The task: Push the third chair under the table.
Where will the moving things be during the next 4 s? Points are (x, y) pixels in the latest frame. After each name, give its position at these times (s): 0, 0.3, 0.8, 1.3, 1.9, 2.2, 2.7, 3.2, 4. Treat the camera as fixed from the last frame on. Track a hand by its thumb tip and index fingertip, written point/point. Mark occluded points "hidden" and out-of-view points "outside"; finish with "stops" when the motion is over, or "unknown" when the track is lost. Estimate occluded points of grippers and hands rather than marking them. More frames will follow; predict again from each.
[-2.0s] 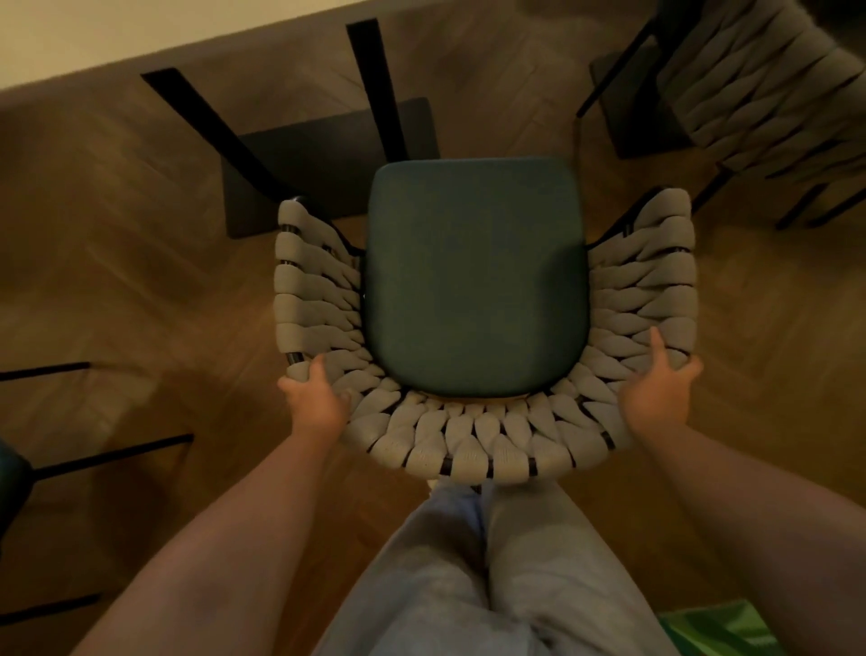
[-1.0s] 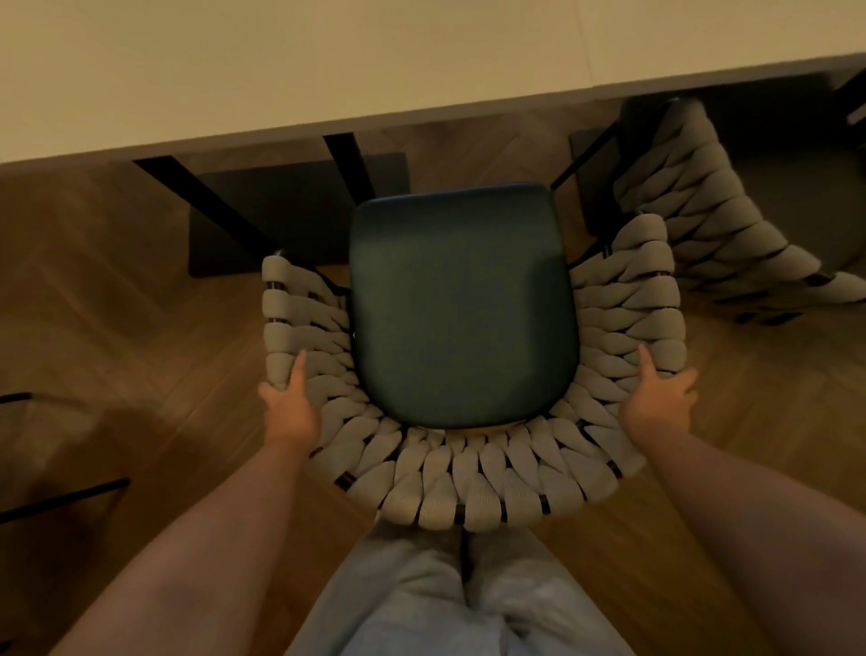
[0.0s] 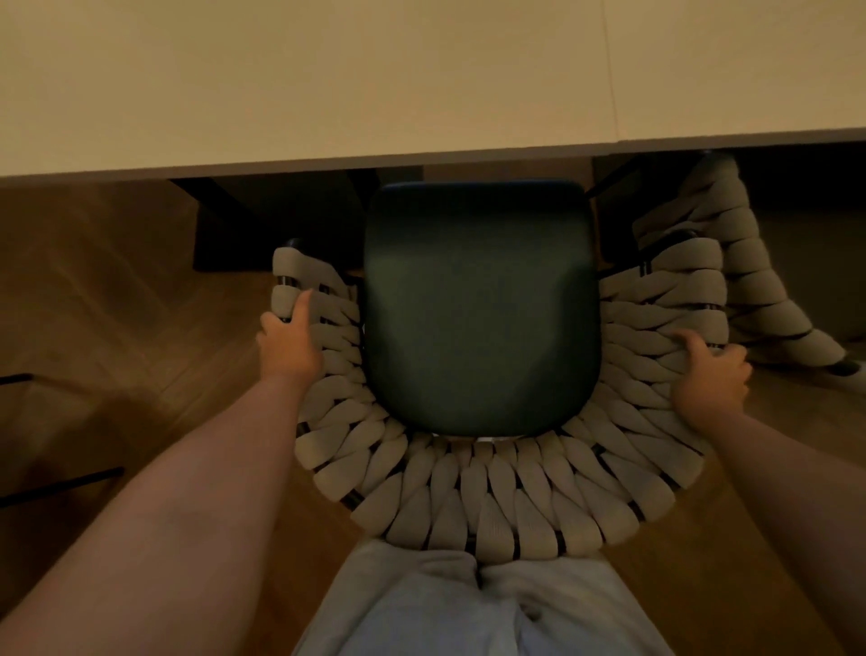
woven-back chair with teal seat: (487, 345) (491, 333) (480, 303) (479, 300) (475, 279) (475, 265) (485, 247) (491, 233) (487, 239)
left hand: (304, 347)/(305, 289) (308, 332)/(314, 275) (323, 333)/(325, 286) (427, 412)/(392, 424) (414, 433)/(403, 391) (411, 416)/(408, 375) (435, 378)/(410, 351) (451, 357)/(416, 335) (444, 336)/(422, 340)
right hand: (682, 377)/(678, 333) (682, 358)/(677, 313) (660, 353)/(661, 305) (571, 413)/(573, 422) (586, 441)/(571, 408) (587, 437)/(570, 401) (603, 392)/(584, 361) (613, 354)/(596, 334) (590, 349)/(570, 325)

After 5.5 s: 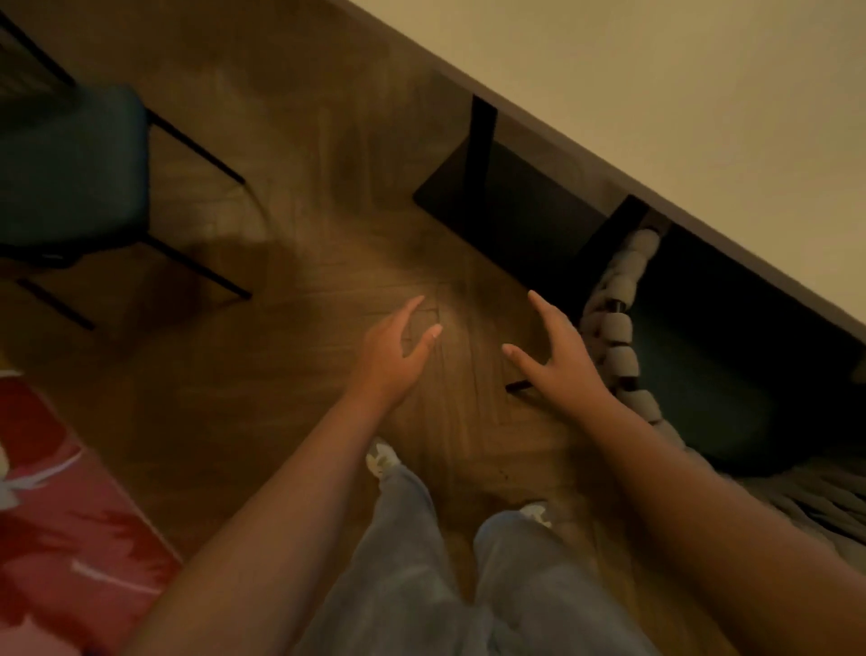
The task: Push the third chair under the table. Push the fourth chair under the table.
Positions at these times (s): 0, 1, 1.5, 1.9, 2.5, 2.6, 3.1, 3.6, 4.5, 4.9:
woven-back chair with teal seat: (65, 169) (65, 169) (65, 169) (65, 169) (65, 169) (65, 169) (65, 169) (59, 194) (87, 201) (146, 218)
left hand: (435, 326)/(418, 296) outside outside outside outside outside outside outside outside outside
right hand: (504, 345)/(532, 290) (27, 242)/(27, 187) outside outside outside outside outside outside outside outside

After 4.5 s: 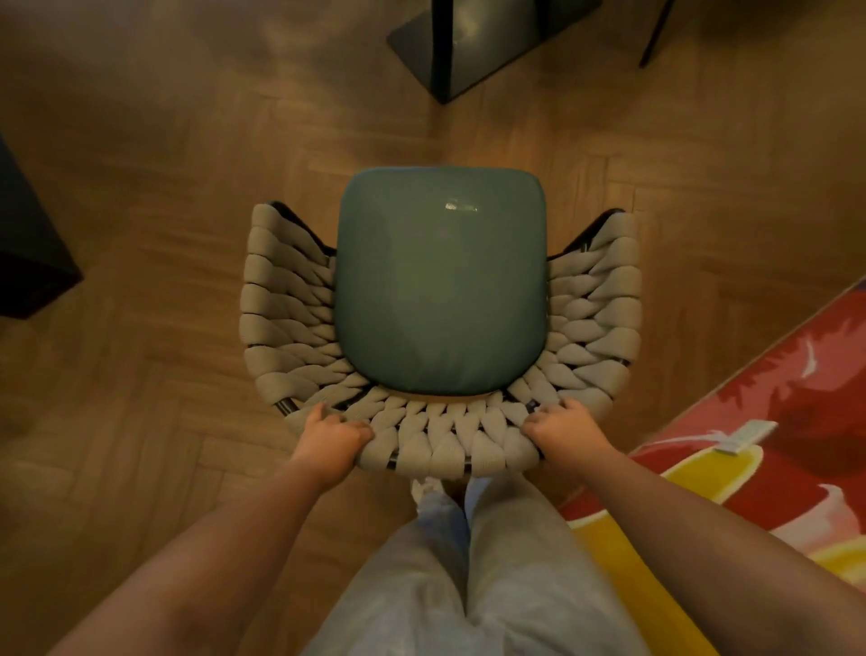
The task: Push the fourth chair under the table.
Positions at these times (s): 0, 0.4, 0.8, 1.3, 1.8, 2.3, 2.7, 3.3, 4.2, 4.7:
woven-back chair with teal seat: (442, 308) (484, 239) (507, 180) (524, 111) (565, 58) (590, 27) (609, 4) (611, 2) outside outside
left hand: (355, 448)/(375, 429) (419, 346)/(431, 341) (448, 258)/(459, 256) (488, 173)/(494, 169) (552, 107)/(554, 106) (648, 59)/(622, 68) outside/(624, 39) (532, 9)/outside outside outside
right hand: (540, 449)/(528, 434) (602, 331)/(585, 324) (625, 250)/(603, 244) (650, 149)/(631, 148) (711, 72)/(689, 79) (763, 16)/(732, 26) outside/(755, 1) outside outside outside

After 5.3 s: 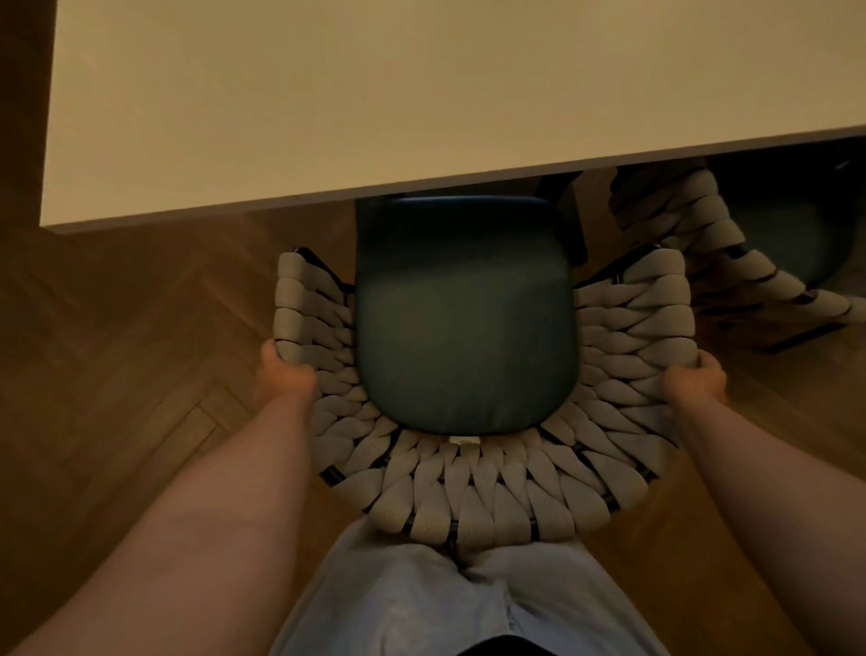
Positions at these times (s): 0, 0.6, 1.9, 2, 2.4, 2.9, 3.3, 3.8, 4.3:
woven-back chair with teal seat: (471, 349) (467, 317) (474, 289) (472, 280) (473, 278) (467, 283) (476, 292) stops
left hand: (302, 368)/(286, 346) (336, 356)/(293, 311) (468, 429)/(458, 399) (469, 411)/(455, 384) (471, 407)/(458, 378) (455, 412)/(448, 382) (427, 318)/(412, 289) (279, 263)/(266, 236) outside
right hand: (677, 373)/(694, 354) (654, 319)/(685, 280) (594, 391)/(566, 371) (594, 374)/(568, 355) (595, 368)/(573, 353) (586, 381)/(562, 367) (520, 328)/(527, 272) (422, 267)/(439, 203) (144, 246)/(181, 175)

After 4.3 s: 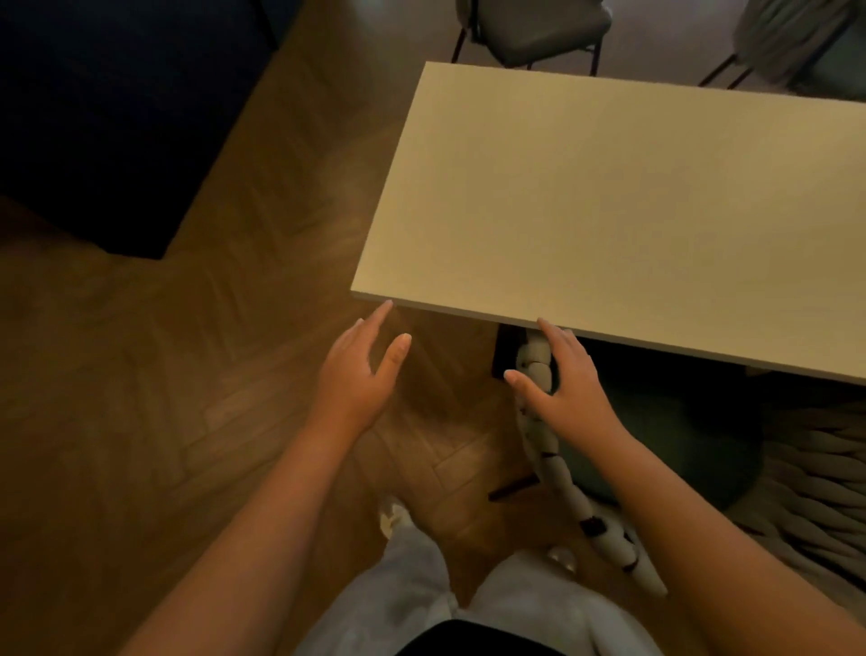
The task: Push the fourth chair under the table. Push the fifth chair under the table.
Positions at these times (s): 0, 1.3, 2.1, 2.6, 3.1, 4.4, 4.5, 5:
left hand: (401, 334)/(388, 299) (172, 48)/(193, 49) outside outside outside outside outside outside
right hand: (508, 368)/(541, 314) (233, 71)/(288, 57) outside outside outside outside outside outside

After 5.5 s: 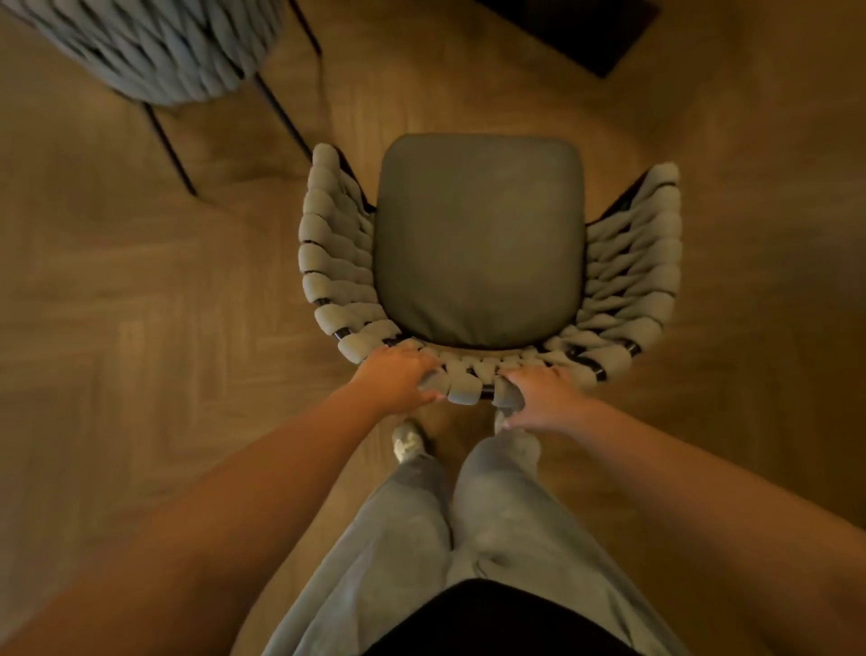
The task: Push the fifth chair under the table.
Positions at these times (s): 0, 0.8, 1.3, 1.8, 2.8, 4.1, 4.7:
woven-back chair with olive-gray seat: (483, 264) (479, 257) (497, 208) (511, 146) (554, 42) (560, 37) (566, 45)
left hand: (441, 392)/(439, 360) (410, 378)/(413, 371) (425, 289)/(431, 284) (424, 174)/(431, 176) outside/(478, 7) outside outside
right hand: (497, 419)/(499, 367) (530, 382)/(521, 367) (540, 299)/(531, 289) (526, 201)/(519, 192) (561, 36)/(558, 37) outside outside

